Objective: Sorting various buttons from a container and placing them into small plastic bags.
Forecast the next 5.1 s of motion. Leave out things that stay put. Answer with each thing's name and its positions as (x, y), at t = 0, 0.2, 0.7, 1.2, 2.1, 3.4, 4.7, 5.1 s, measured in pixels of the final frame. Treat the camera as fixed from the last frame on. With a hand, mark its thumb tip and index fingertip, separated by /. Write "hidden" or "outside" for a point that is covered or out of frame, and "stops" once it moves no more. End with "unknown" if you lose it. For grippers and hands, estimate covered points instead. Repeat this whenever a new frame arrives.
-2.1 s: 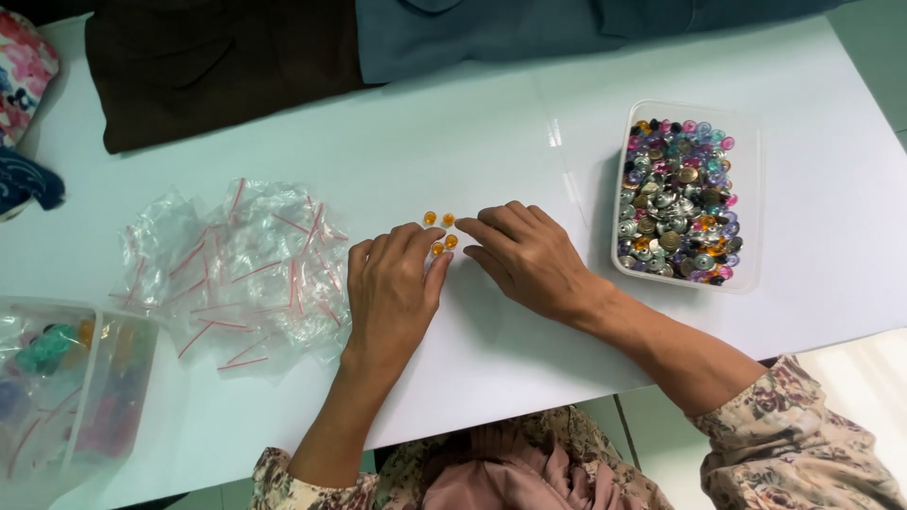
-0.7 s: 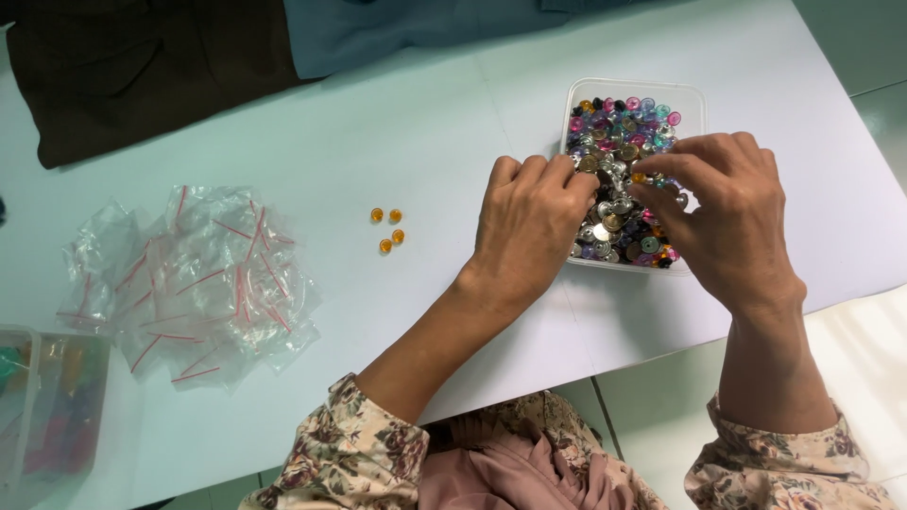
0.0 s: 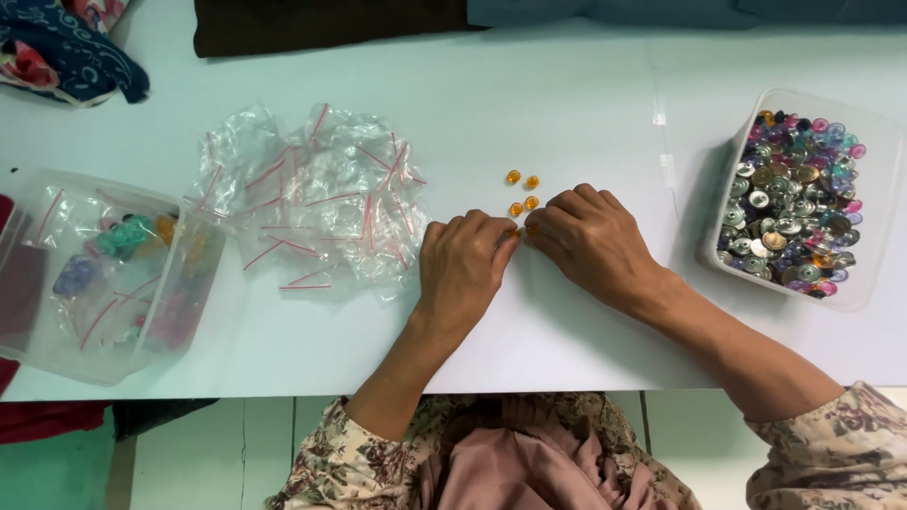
translucent orange button: (579, 223) (526, 229) (523, 228) stops
left hand: (514, 240)/(509, 226) (515, 235)/(510, 220) (572, 244)/(571, 227) (805, 290)/(786, 283) (800, 223)/(803, 238) (503, 156)/(503, 150) (690, 189)/(699, 172) (749, 244)/(753, 266)
right hand: (535, 237)/(537, 222) (534, 234)/(532, 216) (640, 250)/(638, 227) (802, 264)/(811, 245) (843, 208)/(859, 189) (531, 159)/(530, 146) (778, 150)/(778, 129) (843, 248)/(835, 242)

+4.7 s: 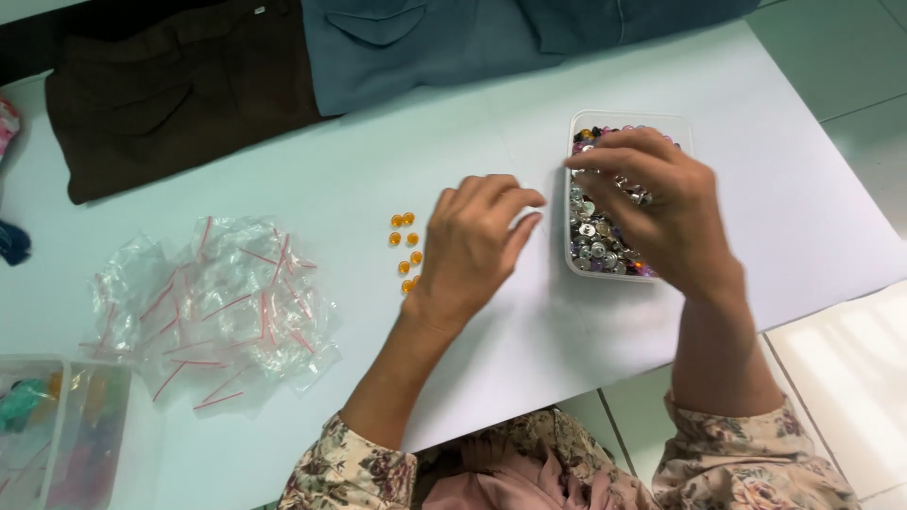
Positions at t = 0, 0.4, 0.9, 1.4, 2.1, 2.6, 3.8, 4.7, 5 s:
small clear zip bag with red seal: hidden hidden hidden hidden hidden hidden hidden (284, 304) (280, 338)
translucent orange button: hidden hidden hidden hidden (445, 295) (426, 310) stops
left hand: (537, 217)/(537, 203) (616, 245)/(625, 262) (618, 246)/(625, 260) (642, 238)/(642, 225) (412, 324)/(405, 311) (413, 318)/(403, 306) (385, 373)/(381, 367) (227, 436)/(227, 422) (221, 438)/(211, 423)
right hand: (580, 174)/(572, 159) (688, 228)/(682, 225) (684, 218)/(695, 237) (670, 216)/(664, 201) (448, 295)/(436, 290) (432, 312)/(423, 303) (415, 363)/(396, 361) (260, 303)/(254, 284) (257, 308)/(265, 300)

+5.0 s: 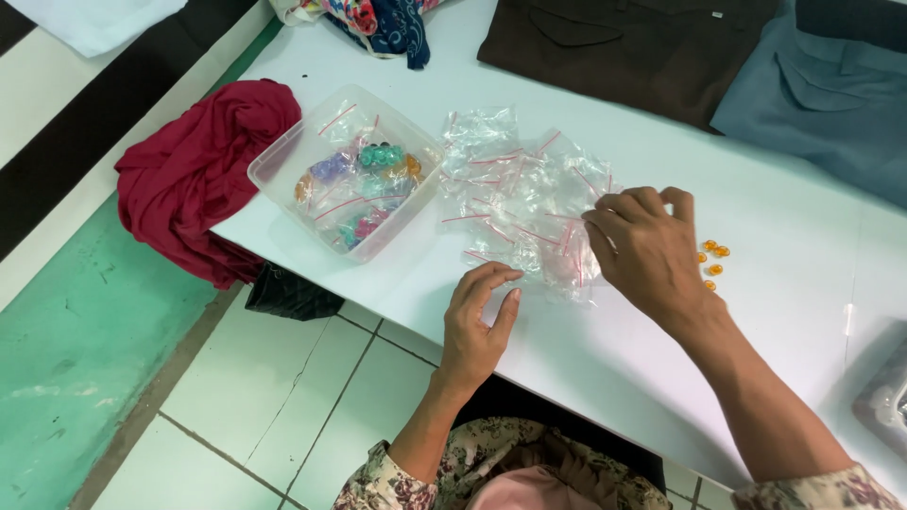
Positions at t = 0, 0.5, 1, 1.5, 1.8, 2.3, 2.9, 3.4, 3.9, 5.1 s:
small clear zip bag with red seal: (578, 258) (704, 245) (718, 239) (711, 263) (714, 253) (710, 251) (703, 254) stops
left hand: (515, 291)/(520, 276) (701, 246)/(693, 245) (707, 231)/(702, 230) (722, 252)/(712, 248) (720, 299)/(736, 222) (719, 283)/(728, 227) (707, 287)/(723, 229) stops
right hand: (589, 224)/(593, 223) (726, 263)/(718, 243) (760, 248)/(760, 232) (712, 272)/(720, 268) (722, 282)/(722, 285) (762, 264)/(754, 255) (733, 250)/(723, 242) (739, 263)/(738, 250) (743, 260)/(726, 244) (734, 263)/(731, 249)

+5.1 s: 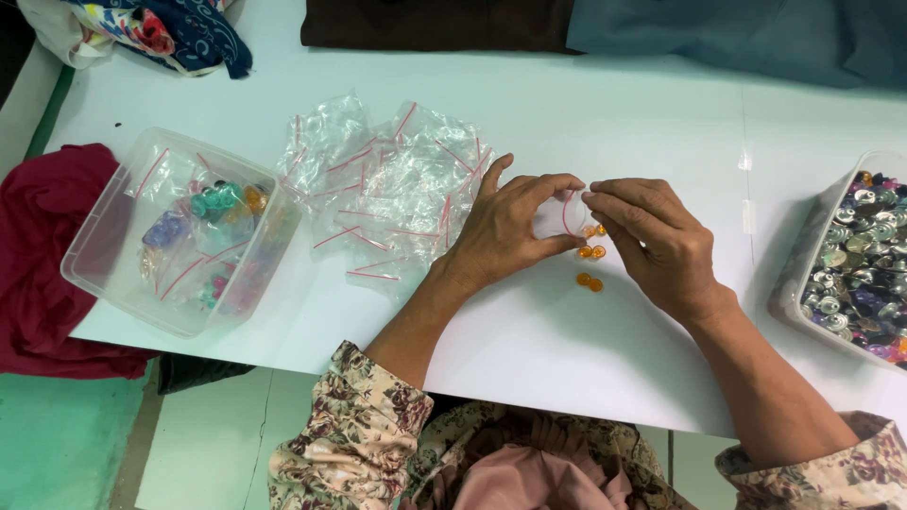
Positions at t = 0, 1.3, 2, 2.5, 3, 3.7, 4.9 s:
right hand: (598, 213)/(587, 201) (611, 215)/(607, 206) (606, 208)/(602, 196) (591, 253)/(585, 233) (590, 254)/(581, 251) (598, 227)/(593, 210) (612, 227)/(608, 216)

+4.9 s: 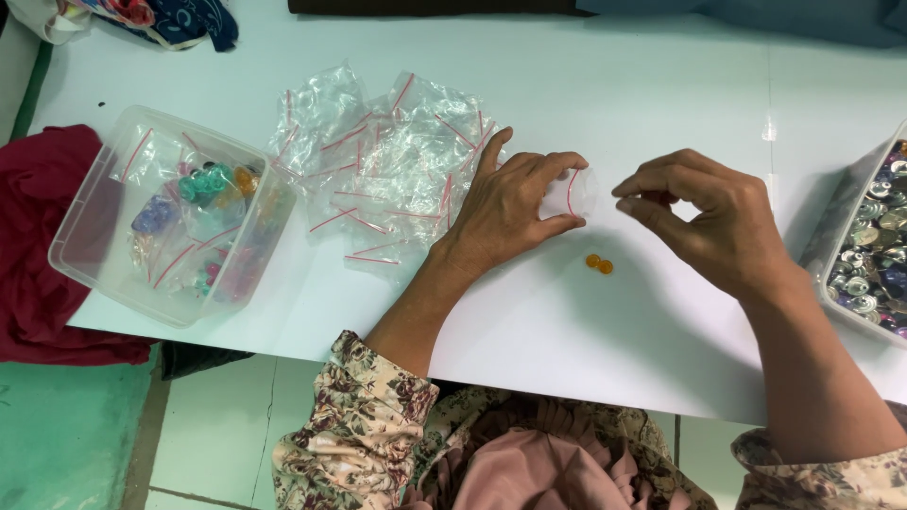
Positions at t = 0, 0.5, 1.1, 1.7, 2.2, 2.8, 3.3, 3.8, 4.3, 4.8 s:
small clear zip bag with red seal: (571, 194) (574, 194) (585, 211) (597, 217) (618, 196) (615, 183) (630, 165) (628, 189) (635, 200) (612, 186)
left hand: (581, 226)/(579, 167) (583, 229)/(581, 168) (606, 256)/(611, 182) (600, 238)/(635, 194) (603, 238)/(614, 174) (593, 221)/(601, 163) (600, 224)/(605, 161) (588, 224)/(609, 163) (602, 225)/(613, 165) (601, 204)/(606, 156)
right hand: (625, 205)/(621, 193) (603, 269)/(594, 264) (638, 202)/(633, 185) (619, 238)/(619, 220) (636, 195)/(653, 187) (628, 202)/(671, 111) (617, 201)/(612, 183) (611, 205)/(609, 174) (605, 211)/(601, 170) (613, 204)/(613, 202)

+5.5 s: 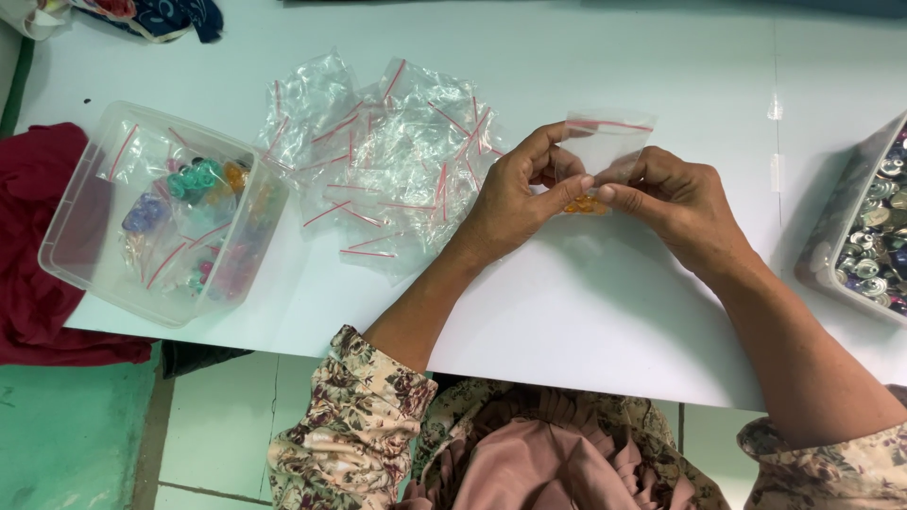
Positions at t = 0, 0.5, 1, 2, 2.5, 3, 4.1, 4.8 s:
small clear zip bag with red seal: (602, 160) (588, 182) (602, 198) (567, 205) (384, 241) (143, 239) (175, 224) (175, 224)
left hand: (591, 185)/(588, 129) (585, 162)/(582, 145) (603, 192)/(594, 193) (574, 185)/(571, 190) (179, 269)/(183, 252) (200, 286)/(193, 279) (422, 249)/(416, 232) (809, 217)/(823, 172)
right hand: (592, 191)/(598, 188) (596, 195)/(604, 199) (621, 190)/(628, 190) (609, 181)/(612, 189) (358, 215)/(366, 213) (161, 265)/(172, 260) (710, 318)/(687, 275) (872, 262)/outside

